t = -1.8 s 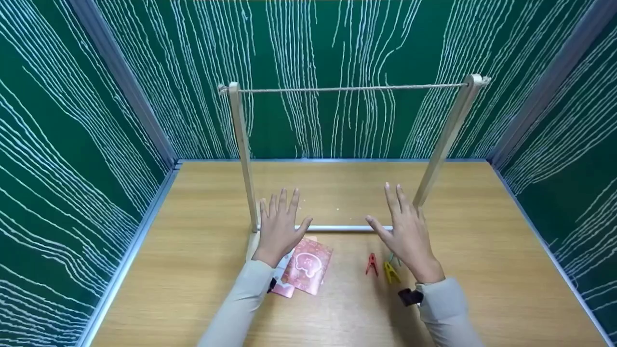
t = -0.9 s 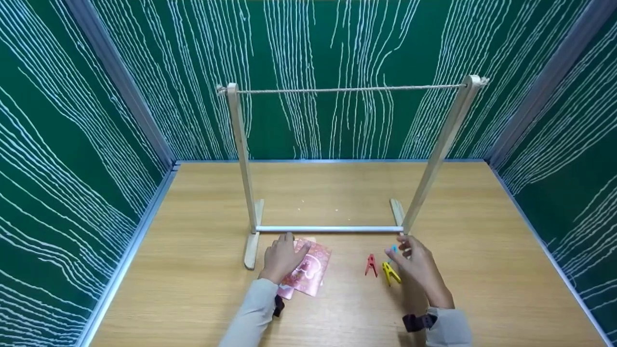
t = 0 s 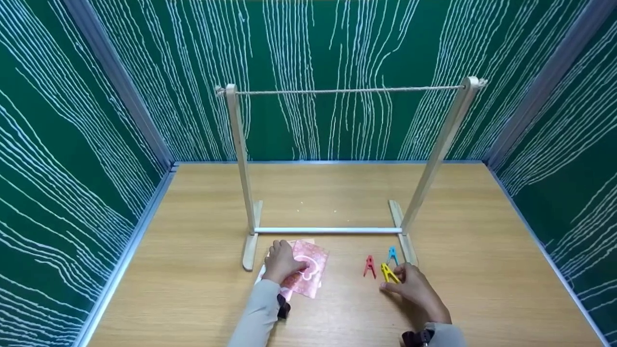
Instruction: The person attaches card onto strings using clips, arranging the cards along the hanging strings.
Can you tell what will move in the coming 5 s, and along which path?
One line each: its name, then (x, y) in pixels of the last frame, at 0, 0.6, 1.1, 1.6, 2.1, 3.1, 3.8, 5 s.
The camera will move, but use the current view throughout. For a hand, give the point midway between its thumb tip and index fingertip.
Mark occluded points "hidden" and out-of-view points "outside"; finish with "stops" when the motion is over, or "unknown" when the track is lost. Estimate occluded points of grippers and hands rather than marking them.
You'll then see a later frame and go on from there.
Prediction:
red card with bear outline: (307, 269) (305, 268) (306, 269) (312, 260) (335, 231) (368, 188) (385, 161) (407, 132)
yellow clothespin: (389, 273) (390, 272) (395, 269) (401, 254) (407, 231) (418, 179) (429, 139) (446, 90)
left hand: (312, 257) (311, 257) (308, 252) (315, 240) (332, 215) (363, 174) (377, 147) (397, 118)
right hand: (401, 277) (403, 277) (410, 269) (417, 245) (422, 221) (437, 171) (454, 130) (476, 81)

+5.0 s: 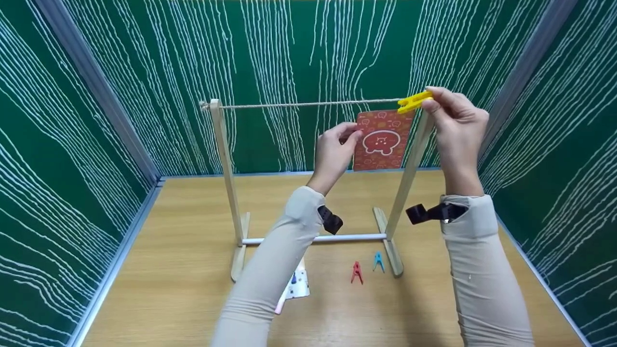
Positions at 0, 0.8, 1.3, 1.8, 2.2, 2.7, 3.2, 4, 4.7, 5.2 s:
yellow clothespin: (414, 101) (409, 94) (403, 98) (400, 102) (401, 101) (400, 100) stops
left hand: (374, 128) (376, 120) (377, 120) (377, 121) (376, 122) (372, 120) (362, 128) (338, 157) (322, 187) (307, 210)
right hand: (440, 93) (431, 83) (424, 84) (419, 87) (416, 87) (417, 87) (423, 93) (420, 131) (413, 173) (404, 203)

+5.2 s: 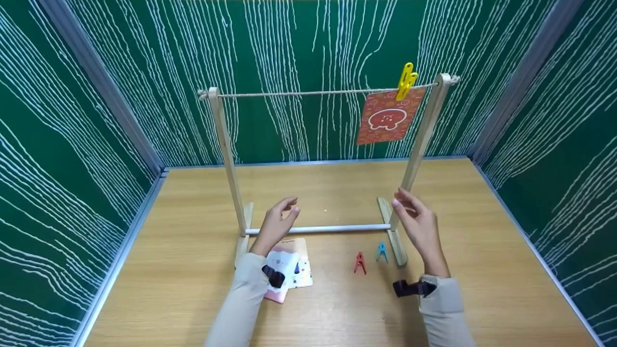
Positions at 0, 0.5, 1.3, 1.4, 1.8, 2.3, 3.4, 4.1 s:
pink and white strawberry card: (281, 273) (281, 273) (281, 273) (281, 273) (270, 270) (268, 267) (276, 263) (274, 262)
left hand: (310, 201) (294, 223) (284, 240) (284, 243) (285, 249) (285, 251) (284, 253) (284, 248)
right hand: (409, 193) (401, 219) (399, 242) (399, 243) (395, 249) (392, 254) (391, 254) (401, 248)

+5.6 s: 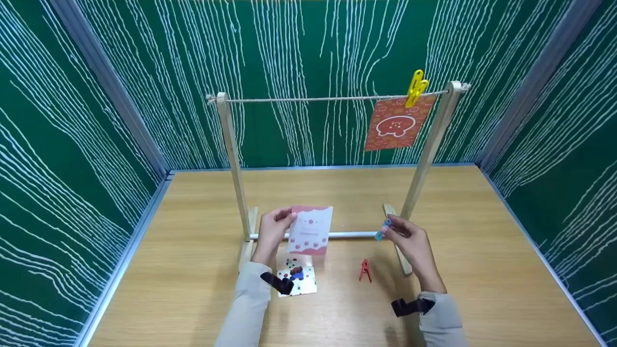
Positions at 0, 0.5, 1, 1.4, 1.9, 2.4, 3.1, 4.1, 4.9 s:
pink and white strawberry card: (310, 230) (320, 209) (328, 192) (335, 177) (341, 156) (344, 141) (345, 131) stops
blue clothespin: (383, 229) (380, 212) (379, 193) (378, 176) (379, 152) (380, 129) (378, 103) (368, 90) (355, 97)
left hand: (308, 209) (315, 189) (322, 173) (328, 158) (333, 137) (336, 118) (336, 107) stops
right hand: (397, 220) (395, 203) (396, 186) (396, 169) (398, 144) (401, 119) (400, 93) (390, 76) (371, 81)

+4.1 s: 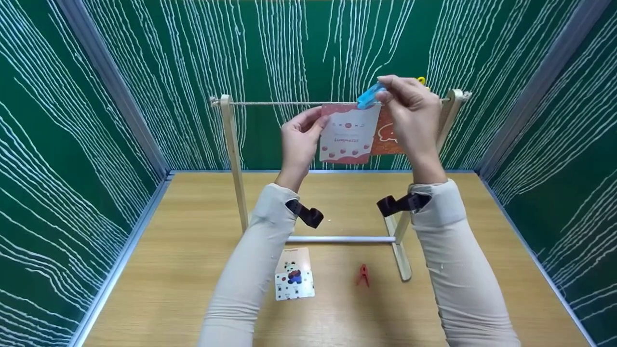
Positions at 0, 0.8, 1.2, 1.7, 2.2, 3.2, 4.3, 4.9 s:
blue clothespin: (370, 95) (356, 102) (354, 103) (353, 105) (353, 107) (352, 101) stops
left hand: (339, 110) (338, 112) (339, 115) (339, 117) (337, 118) (329, 122) (304, 172) (297, 207)
right hand: (392, 82) (373, 86) (370, 88) (368, 91) (367, 95) (376, 95) (387, 159) (383, 195)

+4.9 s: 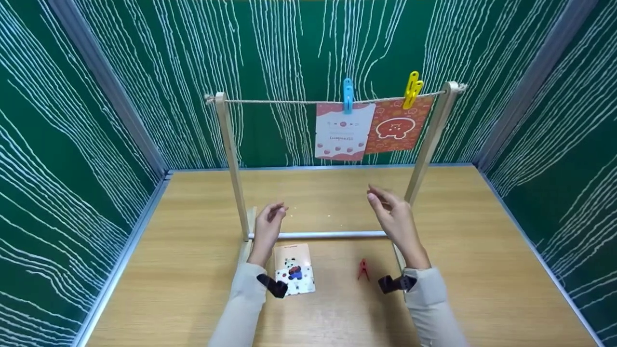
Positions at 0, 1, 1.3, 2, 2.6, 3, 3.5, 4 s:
left hand: (296, 204) (291, 239) (291, 242) (293, 250) stops
right hand: (381, 189) (374, 235) (375, 245) (376, 260) (374, 266) stops

